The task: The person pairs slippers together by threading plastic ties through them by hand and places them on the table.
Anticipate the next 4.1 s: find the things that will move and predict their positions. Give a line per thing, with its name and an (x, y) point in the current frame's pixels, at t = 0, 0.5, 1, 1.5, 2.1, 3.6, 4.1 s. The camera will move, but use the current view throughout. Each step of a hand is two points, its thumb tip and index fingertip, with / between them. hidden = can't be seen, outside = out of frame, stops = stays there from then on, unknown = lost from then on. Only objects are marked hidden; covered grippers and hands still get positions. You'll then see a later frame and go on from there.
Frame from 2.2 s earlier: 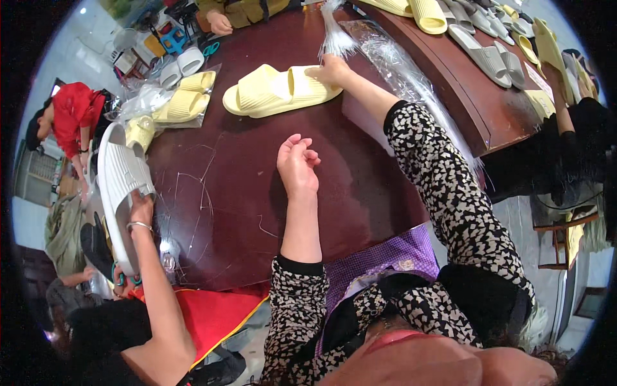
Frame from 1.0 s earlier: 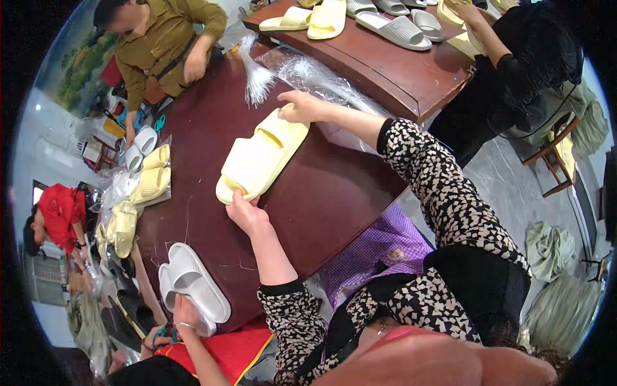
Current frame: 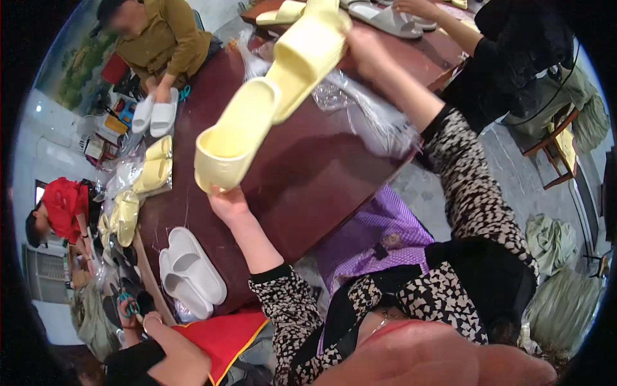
yellow slipper: (236, 133) (278, 170) (278, 174) (274, 178) (266, 179) (275, 178) (275, 178)
yellow slipper: (307, 56) (330, 129) (330, 144) stops
thin clear plastic tie: hidden hidden hidden hidden (340, 66) (251, 199) (271, 198)
left hand: (209, 177)/(208, 166) (225, 148)/(221, 143) (319, 151)/(312, 139) (335, 172)/(323, 158) (324, 158)/(313, 147) (270, 204)/(269, 202) (292, 203)/(289, 202)
right hand: (338, 30)/(332, 39) (304, 65)/(305, 69) (349, 86)/(348, 82) (352, 100)/(354, 100) (353, 72)/(352, 72) (367, 117)/(357, 107) (337, 148)/(328, 141)

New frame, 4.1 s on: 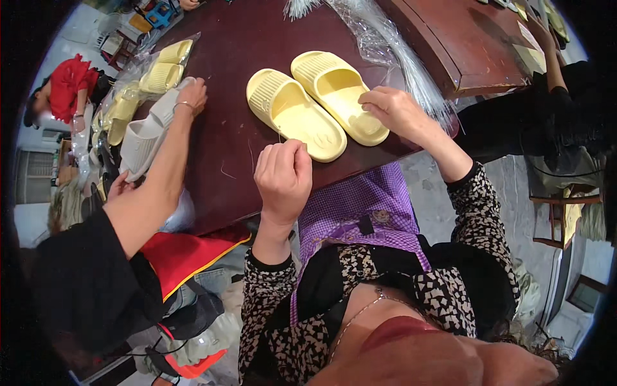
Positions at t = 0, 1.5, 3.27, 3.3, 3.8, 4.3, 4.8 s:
thin clear plastic tie: (280, 135) (320, 105) hidden hidden (306, 55) (313, 58) (310, 75)
left hand: (300, 148)/(299, 146) (318, 124)/(315, 123) (367, 121)/(366, 118) (364, 120)/(363, 116) (308, 73)/(304, 64) (301, 75)/(302, 73) (299, 73)/(298, 72)
right hand: (367, 107)/(361, 97) (349, 102)/(345, 102) (314, 59)/(314, 63) (314, 58)/(315, 62) (312, 61)/(310, 64) (324, 64)/(322, 65) (321, 76)/(320, 79)

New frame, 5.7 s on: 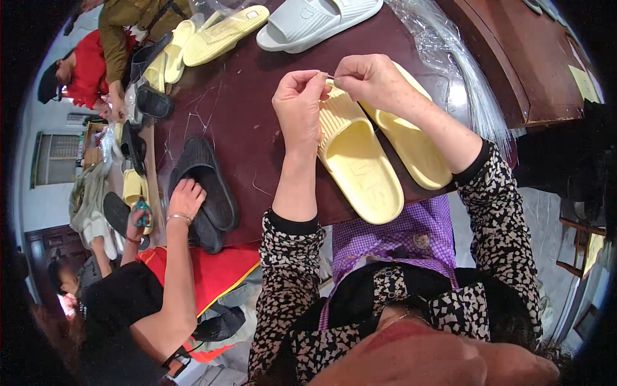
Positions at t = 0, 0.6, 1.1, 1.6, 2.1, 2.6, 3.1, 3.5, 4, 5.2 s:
yellow slipper: (354, 154) (354, 154) (354, 154) (354, 154) (354, 154) (391, 93) (479, 12) stops
yellow slipper: (410, 138) (410, 138) (410, 138) (410, 138) (410, 138) (424, 41) (521, 26) stops
light gray slipper: (299, 23) (299, 23) (299, 23) (299, 23) (299, 23) (299, 23) (299, 23) (308, 39) (264, 69) (314, 43)
light gray slipper: (354, 9) (354, 9) (354, 9) (354, 9) (354, 9) (354, 9) (354, 9) (363, 15) (334, 19) (387, 14)
left hand: (321, 74)/(318, 73) (325, 76)/(321, 73) (322, 77)/(324, 73) (319, 78)/(318, 73) (269, 84)/(261, 77) (267, 90)/(260, 85) (273, 95)/(266, 89) (296, 87)/(293, 84) (264, 84)/(269, 82) (297, 64)/(307, 60)
right hand: (340, 79)/(343, 83) (341, 80)/(340, 81) (341, 76)/(339, 78) (335, 75)/(336, 75) (370, 139)/(364, 129) (412, 71)/(410, 66) (406, 24)/(406, 19) (325, 24)/(328, 22) (317, 50)/(314, 44) (483, 25)/(474, 24)

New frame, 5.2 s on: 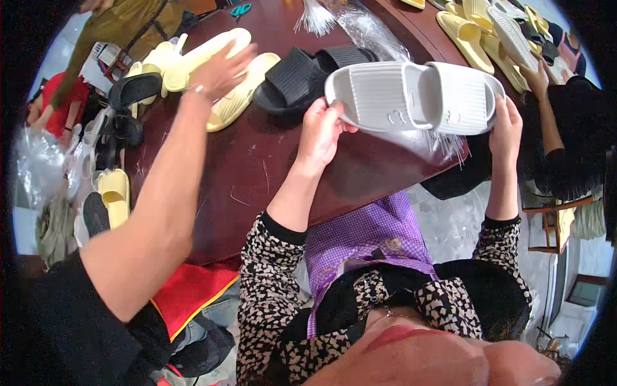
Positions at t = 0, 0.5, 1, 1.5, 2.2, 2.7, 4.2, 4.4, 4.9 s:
light gray slipper: (381, 96) (372, 108) (325, 199) (344, 163) stops
light gray slipper: (458, 98) (462, 107) (456, 167) (379, 145) stops
thin clear plastic tie: hidden hidden hidden hidden hidden (447, 144) (390, 174) (383, 173) (294, 191)
left hand: (339, 102)/(345, 99) (308, 115)/(314, 109) (272, 140)/(273, 132) (304, 97)/(303, 97) (306, 115)/(300, 105) (366, 156)/(368, 143) (384, 188)/(387, 185) (378, 192)/(379, 188) (309, 208)/(312, 204)
right hand: (496, 96)/(487, 89) (506, 110)/(495, 101) (458, 106)/(449, 98) (349, 88)/(352, 82) (478, 143)/(475, 142) (457, 154)/(455, 153) (440, 168)/(435, 159) (415, 139)/(413, 122) (413, 108)/(405, 95)

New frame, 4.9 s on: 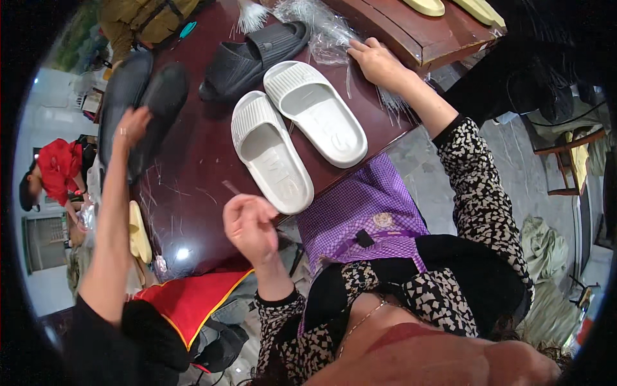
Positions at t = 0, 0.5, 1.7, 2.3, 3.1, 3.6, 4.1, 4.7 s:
thin clear plastic tie: (231, 188) hidden hidden (297, 93) (291, 67) hidden hidden (262, 76)
left hand: (248, 202)/(250, 197) (253, 189)/(254, 182) (325, 182)/(319, 185) (303, 124)/(299, 130) (307, 126)/(307, 126) (321, 121)/(316, 118) (269, 105)/(264, 97) (255, 84)/(260, 84)
right hand: (365, 61)/(352, 51) (337, 95)/(317, 86) (320, 108)/(315, 105) (308, 53)/(309, 50) (280, 35)/(285, 33) (265, 77)/(271, 75) (264, 60)/(267, 65) (270, 63)/(267, 68)

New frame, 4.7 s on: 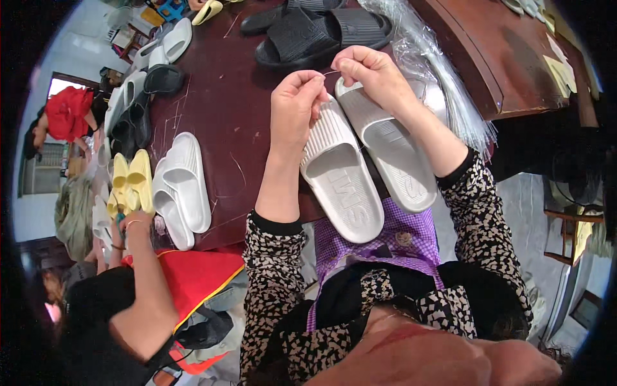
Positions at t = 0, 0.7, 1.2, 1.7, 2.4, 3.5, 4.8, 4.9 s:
light gray slipper: hidden hidden hidden hidden hidden (310, 39) (269, 72) (266, 70)
light gray slipper: hidden hidden hidden hidden hidden (357, 56) (346, 66) (344, 66)
thin clear plastic tie: (330, 72) (322, 77) (323, 81) (327, 89) (309, 86) hidden hidden hidden
left hand: (320, 78)/(324, 80) (316, 80)/(321, 82) (317, 84)/(320, 83) (321, 88)/(322, 87) (260, 82)/(257, 76) (282, 111)/(277, 106) (241, 87)/(255, 86) (237, 83)/(251, 82)
right hand: (340, 63)/(335, 66) (331, 79)/(327, 77) (329, 83)/(323, 78) (333, 87)/(321, 69) (366, 143)/(353, 131) (413, 41)/(408, 31) (371, 53)/(364, 38) (372, 49)/(367, 34)

